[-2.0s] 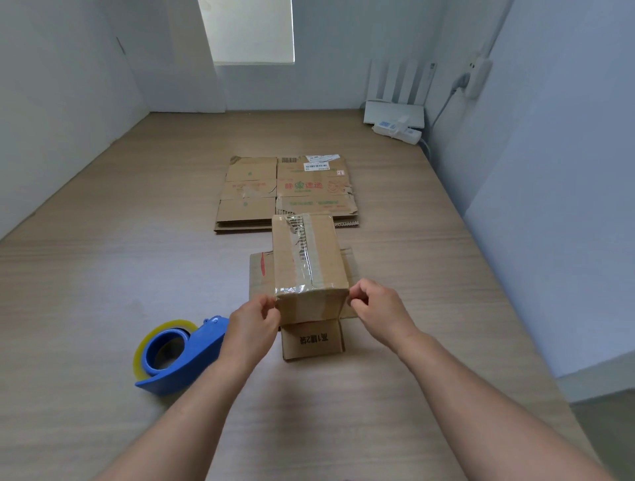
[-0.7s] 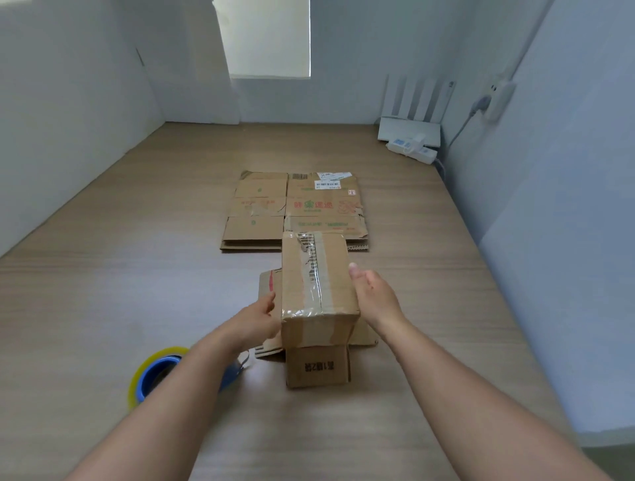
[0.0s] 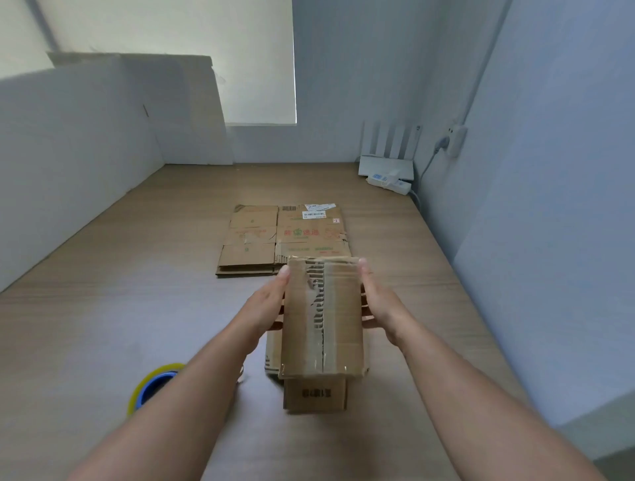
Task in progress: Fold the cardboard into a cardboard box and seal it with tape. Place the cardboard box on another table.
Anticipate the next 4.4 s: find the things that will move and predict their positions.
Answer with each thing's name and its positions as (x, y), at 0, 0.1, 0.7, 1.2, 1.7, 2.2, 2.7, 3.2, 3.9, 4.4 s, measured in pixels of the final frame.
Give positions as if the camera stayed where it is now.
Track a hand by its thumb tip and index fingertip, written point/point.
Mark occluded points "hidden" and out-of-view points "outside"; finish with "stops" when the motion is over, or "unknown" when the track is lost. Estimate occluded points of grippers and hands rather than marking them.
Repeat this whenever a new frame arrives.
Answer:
small narrow cardboard box: (321, 322) (321, 300) (317, 324) (317, 328) (326, 321) (260, 325) outside outside hidden hidden
left hand: (287, 263)/(301, 277) (279, 242)/(297, 254) (275, 317)/(278, 316) (294, 335)/(291, 324) (298, 348)/(289, 316) (224, 390)/(231, 415) outside unknown
right hand: (360, 254)/(339, 288) (371, 236)/(341, 263) (371, 329)/(368, 313) (338, 340)/(337, 301) (365, 322)/(372, 352) (320, 332)/(347, 372) outside unknown

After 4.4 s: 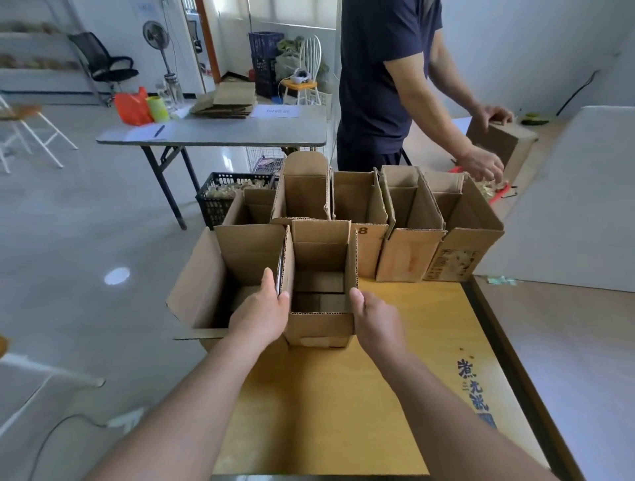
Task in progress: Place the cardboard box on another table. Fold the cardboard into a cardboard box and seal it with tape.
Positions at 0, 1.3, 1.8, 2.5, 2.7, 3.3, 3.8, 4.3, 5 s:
small narrow cardboard box: (319, 287) (323, 300) (318, 312) (318, 312) hidden hidden hidden hidden hidden
left hand: (282, 288)/(267, 267) (287, 319)/(264, 274) (305, 306)/(278, 263) outside unknown
right hand: (357, 287)/(358, 309) (372, 306)/(361, 308) (391, 316)/(399, 309) outside unknown

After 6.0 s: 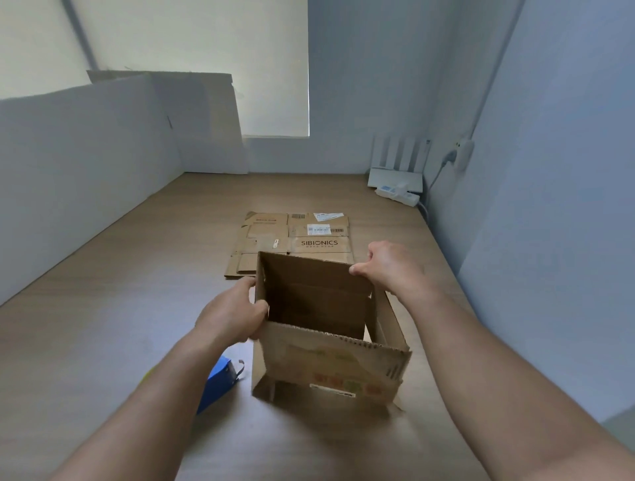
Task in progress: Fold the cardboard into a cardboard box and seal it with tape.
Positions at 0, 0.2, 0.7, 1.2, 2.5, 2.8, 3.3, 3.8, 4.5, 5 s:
cardboard box with green and red print: (327, 329) (333, 343) (326, 335) (327, 343) (343, 342) (342, 345) (332, 357) (327, 359) (295, 377) (294, 377)
blue tape dispenser with yellow roll: (213, 382) (213, 382) (213, 382) (213, 382) (213, 382) (213, 382) (213, 382) (176, 389) (273, 357) (272, 357)
left hand: (261, 297)/(262, 278) (276, 323)/(279, 293) (273, 309)/(292, 293) (274, 319)/(278, 303) (304, 353)/(283, 321) (301, 349)/(283, 311) (270, 349)/(251, 326) (200, 402)/(172, 393) (284, 372)/(273, 349) (278, 369)/(275, 349)
right hand: (350, 267)/(369, 265) (369, 276)/(380, 282) (377, 261)/(389, 270) (374, 312)/(366, 320) (377, 318)/(403, 267) (382, 336)/(379, 327) (367, 350)/(371, 330) (367, 353)/(371, 333) (326, 362)/(332, 339) (316, 348)/(319, 362)

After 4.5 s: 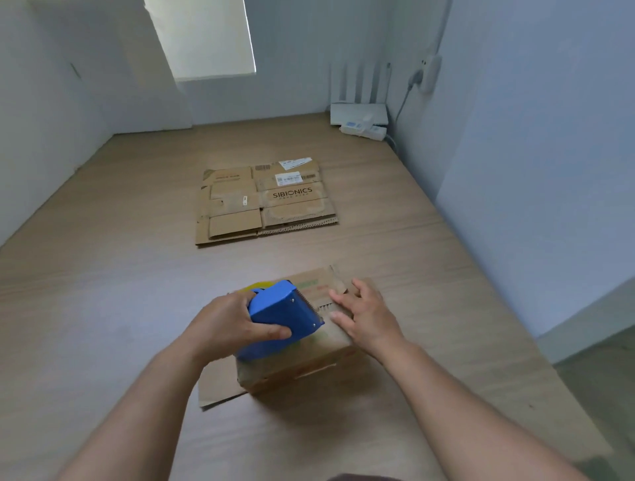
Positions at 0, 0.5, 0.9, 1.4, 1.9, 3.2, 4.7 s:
blue tape dispenser with yellow roll: (276, 317) (281, 315) (281, 317) (275, 312) (238, 323) (259, 321) (138, 343)
left hand: (293, 331)/(274, 310) (293, 329)/(277, 310) (297, 330)/(280, 309) (287, 328)/(275, 308) (265, 317)/(232, 321) (292, 308)/(251, 311) (155, 346)/(141, 355)
right hand: (330, 311)/(331, 288) (320, 299)/(327, 312) (380, 263)/(380, 258) (316, 295)/(311, 299) (355, 292)/(353, 306) (345, 292)/(348, 312) (344, 292)/(348, 311)

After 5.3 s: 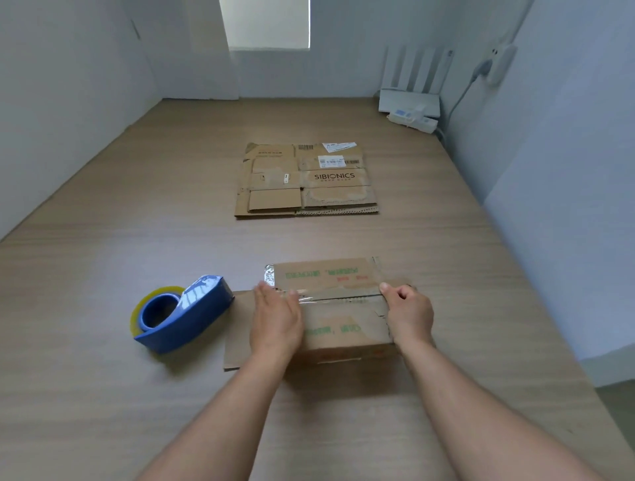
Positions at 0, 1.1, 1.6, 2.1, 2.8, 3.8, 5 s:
cardboard box with green and red print: (330, 309) (327, 309) (351, 314) (348, 302) (337, 287) stops
blue tape dispenser with yellow roll: (182, 314) (182, 314) (182, 314) (182, 314) (184, 307) (290, 311) (245, 326)
left hand: (287, 289)/(260, 284) (284, 301)/(260, 290) (359, 358)/(307, 292) (356, 345)/(307, 290) (208, 319)/(184, 318) (295, 326)/(294, 307) (281, 320)/(245, 321)
right hand: (386, 282)/(387, 304) (369, 276)/(386, 284) (337, 255)/(376, 236) (354, 344)/(352, 308) (351, 325)/(343, 286) (344, 279)/(345, 278) (404, 312)/(403, 319)

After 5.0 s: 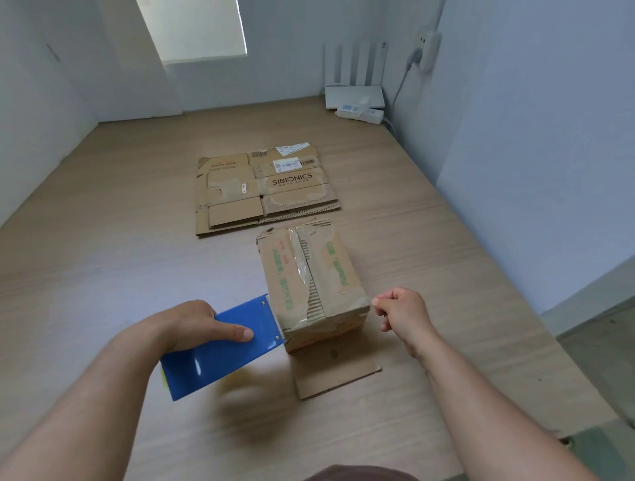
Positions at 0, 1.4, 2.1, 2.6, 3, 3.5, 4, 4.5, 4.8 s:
cardboard box with green and red print: (314, 288) (314, 288) (306, 282) (304, 280) (301, 280) (302, 280) (301, 278) (301, 276) (305, 273)
blue tape dispenser with yellow roll: (220, 347) (186, 344) (182, 356) stops
left hand: (257, 333)/(221, 341) (222, 328)/(206, 329) (279, 316)/(264, 304) (273, 303)/(267, 318) (310, 314)/(259, 281) (274, 324)/(263, 295) (266, 324)/(271, 322) (265, 317)/(262, 296) (294, 321)/(276, 296)
right hand: (377, 301)/(377, 308) (360, 296)/(367, 308) (349, 291)/(356, 302) (336, 288)/(355, 299) (322, 310)/(340, 269) (356, 304)/(349, 289) (359, 306)/(354, 302) (352, 300)/(355, 303) (331, 284)/(347, 261)

